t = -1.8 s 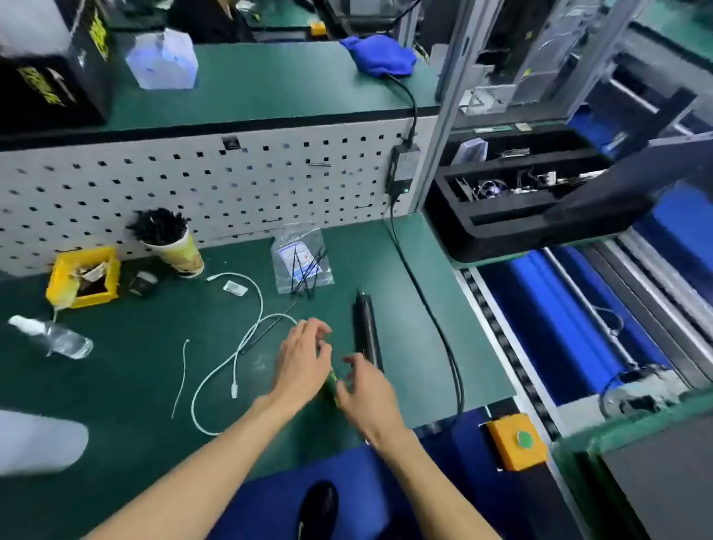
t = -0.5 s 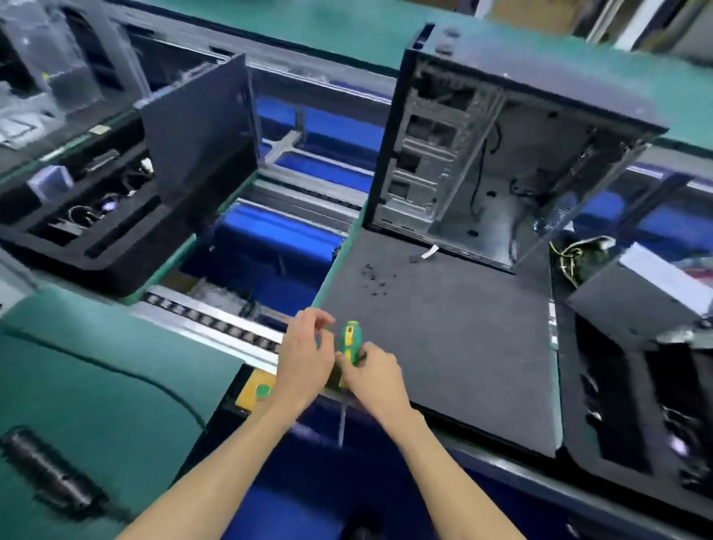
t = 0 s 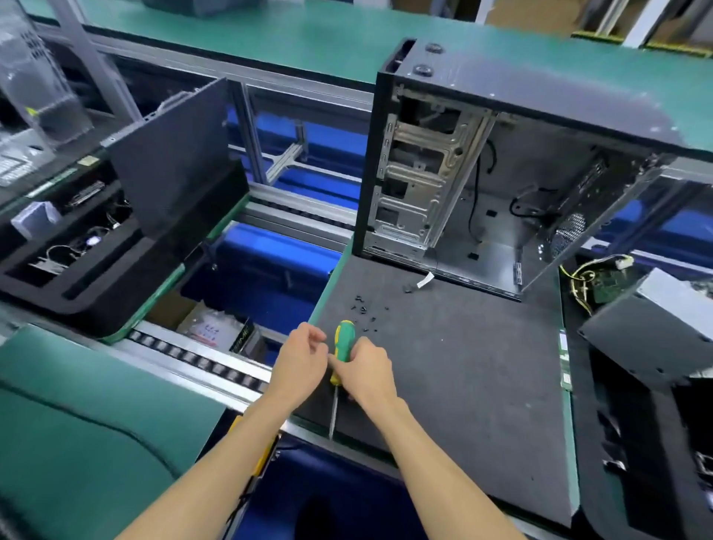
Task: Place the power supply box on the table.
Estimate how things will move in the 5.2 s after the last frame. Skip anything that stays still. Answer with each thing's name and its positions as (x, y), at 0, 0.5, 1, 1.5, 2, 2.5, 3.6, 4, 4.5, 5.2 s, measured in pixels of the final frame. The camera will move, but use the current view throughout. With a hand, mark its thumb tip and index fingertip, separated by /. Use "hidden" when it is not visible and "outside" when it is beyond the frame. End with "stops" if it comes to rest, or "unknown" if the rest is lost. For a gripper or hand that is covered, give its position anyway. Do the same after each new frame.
green and yellow screwdriver: (340, 359) (334, 375) (336, 361) stops
gray power supply box with cables: (655, 327) (655, 327) (655, 327) (646, 324) (652, 329) (638, 360) (526, 384) (486, 359) stops
small black screw: hidden hidden hidden hidden hidden hidden (498, 312) (451, 299) (448, 307) (456, 302)
small black screw: hidden hidden hidden hidden hidden hidden (469, 397) hidden hidden (447, 367)
left hand: (318, 345)/(323, 338) (348, 306)/(355, 305) (487, 312)/(500, 311) (624, 299)/(613, 290) (661, 282)/(650, 287) (663, 295)/(638, 325) (524, 343)/(489, 338) (474, 328)/(459, 326) (466, 331)/(465, 322) (328, 317)/(347, 323)
right hand: (327, 356)/(352, 360) (334, 347)/(365, 363) (528, 326)/(542, 330) outside outside/(705, 330) (697, 364)/(688, 361) (576, 388)/(594, 366) (520, 352)/(529, 334) (516, 344)/(522, 326) (360, 333)/(360, 334)

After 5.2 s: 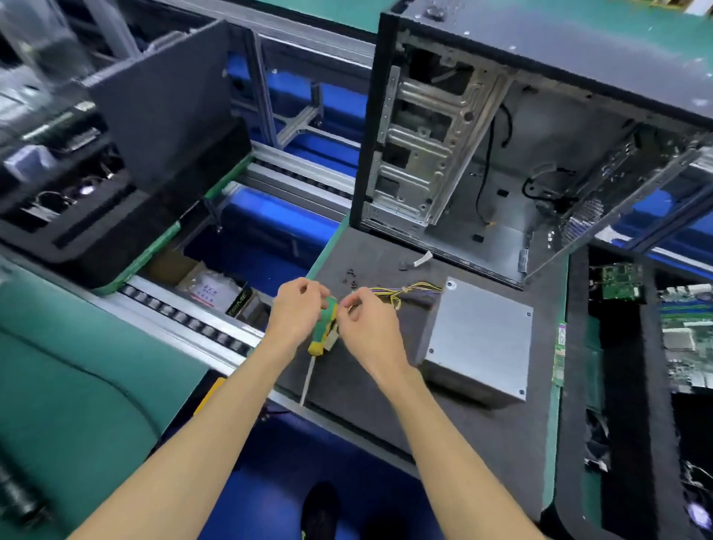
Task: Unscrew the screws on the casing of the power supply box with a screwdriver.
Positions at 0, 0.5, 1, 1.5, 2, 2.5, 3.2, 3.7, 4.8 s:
green and yellow screwdriver: (320, 336) (319, 335) (345, 300) (505, 281) (525, 250) (518, 248) (511, 253) (504, 249) (488, 234)
left hand: (311, 288)/(330, 296) (280, 302)/(295, 307) (314, 269)/(327, 272) (428, 277)/(441, 272) (449, 301)/(453, 279) (452, 302)/(453, 280) (454, 300)/(453, 276) (454, 300)/(451, 276) (452, 281)/(461, 270)
right hand: (343, 307)/(343, 308) (309, 326)/(334, 303) (342, 280)/(352, 289) (531, 255)/(521, 256) (529, 227)/(536, 235) (516, 228)/(520, 235) (507, 233)/(512, 237) (496, 232)/(501, 234) (519, 192)/(484, 195)

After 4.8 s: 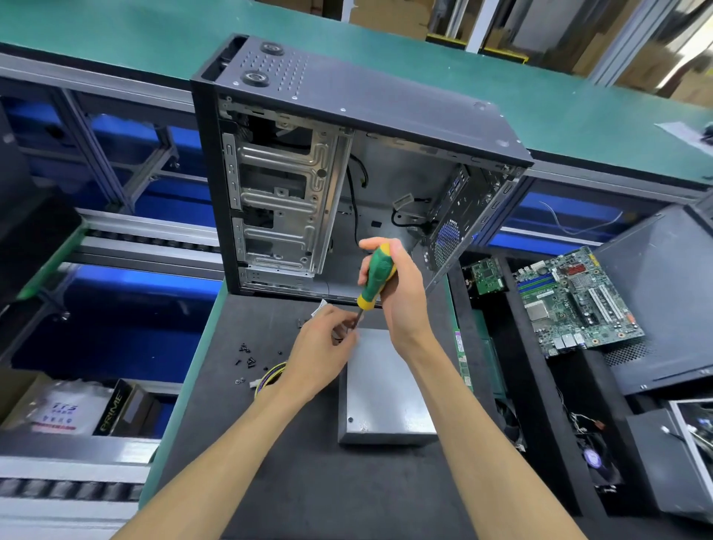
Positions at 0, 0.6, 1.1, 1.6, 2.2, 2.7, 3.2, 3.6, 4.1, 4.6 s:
green and yellow screwdriver: (372, 287) (361, 284) (393, 286) (368, 296) (378, 290) (367, 302) (372, 303) (366, 298) (365, 307) (376, 302)
left hand: (353, 332)/(359, 318) (358, 321)/(346, 324) (352, 256)/(366, 245) (395, 283)/(393, 268) (371, 286)/(407, 287) (408, 270)/(365, 271) (399, 291)/(390, 283) (390, 296)/(405, 284) (405, 274)/(366, 270) (373, 293)/(408, 292)
right hand: (389, 243)/(359, 249) (357, 306)/(354, 296) (366, 312)/(361, 312) (349, 322)/(347, 318) (351, 322)/(355, 337) (347, 322)/(354, 340) (349, 322)/(353, 341) (348, 318)/(350, 342) (345, 321)/(345, 333) (351, 319)/(348, 335)

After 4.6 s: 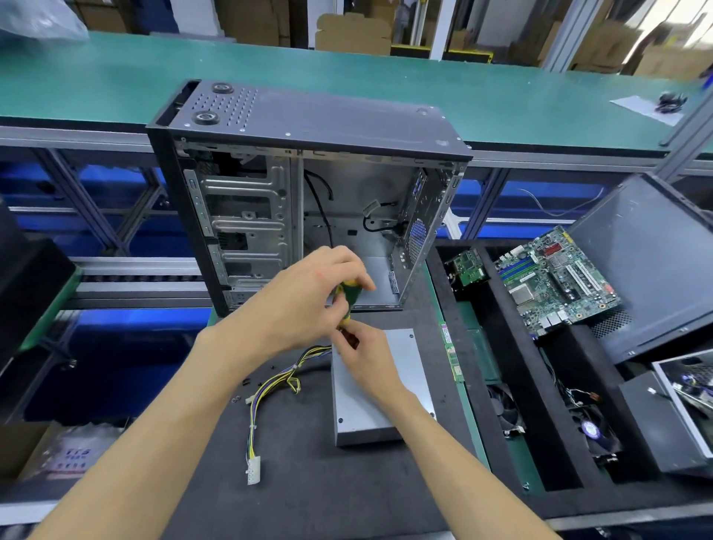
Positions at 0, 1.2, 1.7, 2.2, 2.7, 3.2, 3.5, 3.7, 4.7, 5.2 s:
green and yellow screwdriver: (346, 304) (334, 298) (344, 297) (366, 295) (377, 297) (369, 294) (368, 301) (372, 312) (387, 359) (372, 367)
left hand: (339, 296)/(371, 290) (353, 275)/(345, 271) (365, 281)/(365, 264) (316, 320)/(329, 317) (333, 344)/(339, 340) (307, 407)/(313, 407) (295, 416)/(307, 418) (288, 407)/(307, 412) (352, 437)/(337, 402) (351, 439)/(338, 401)
right hand: (331, 324)/(326, 339) (330, 321)/(329, 322) (326, 329)/(340, 324) (348, 322)/(343, 318) (353, 322)/(344, 318) (345, 327)/(342, 329) (341, 335)/(343, 338) (342, 344)/(344, 344) (357, 392)/(359, 395) (349, 404)/(352, 404)

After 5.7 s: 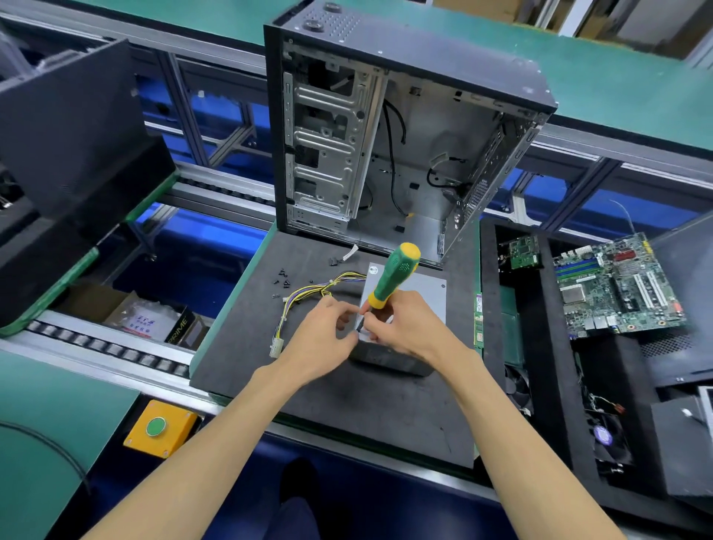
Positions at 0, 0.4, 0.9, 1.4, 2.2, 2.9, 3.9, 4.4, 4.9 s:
left hand: (354, 333)/(360, 312) (362, 323)/(365, 324) (368, 344)/(360, 327) (367, 339)/(364, 326) (368, 332)/(366, 316) (366, 331)/(365, 316) (367, 331)/(366, 315) (363, 332)/(363, 326) (359, 329)/(358, 326)
right hand: (368, 317)/(362, 320) (345, 299)/(359, 288) (361, 276)/(377, 253) (367, 262)/(367, 247) (358, 252)/(359, 231) (367, 250)/(368, 237) (359, 261)/(372, 220) (364, 261)/(376, 222) (368, 257)/(376, 229)

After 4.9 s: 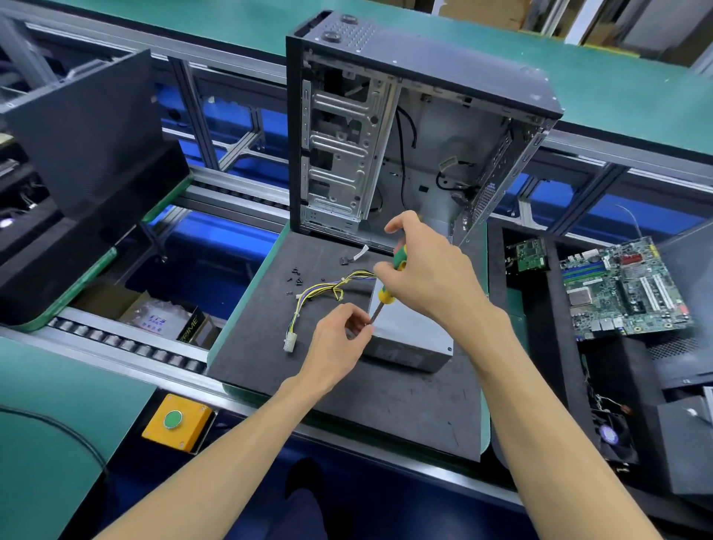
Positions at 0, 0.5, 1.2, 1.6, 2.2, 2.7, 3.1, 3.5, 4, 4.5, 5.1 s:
green and yellow screwdriver: (391, 281) (395, 281) (394, 274) (429, 267) (429, 311) (423, 310) (422, 311) (418, 312) (420, 310) (421, 310) (425, 302)
left hand: (370, 326)/(370, 323) (369, 326)/(371, 322) (374, 324)/(368, 324) (368, 326)/(372, 326) (369, 327)/(373, 327) (377, 326)/(370, 328) (365, 321)/(369, 322) (331, 308)/(334, 302) (333, 323)/(336, 326) (345, 354)/(344, 352) (341, 371)/(348, 362)
right hand: (383, 256)/(390, 229) (389, 255)/(390, 234) (388, 261)/(387, 246) (437, 236)/(444, 224) (437, 281)/(436, 280) (432, 282)/(432, 280) (432, 282)/(432, 280) (431, 283)/(431, 281) (429, 280)/(429, 279) (432, 281)/(432, 276) (446, 281)/(444, 275)

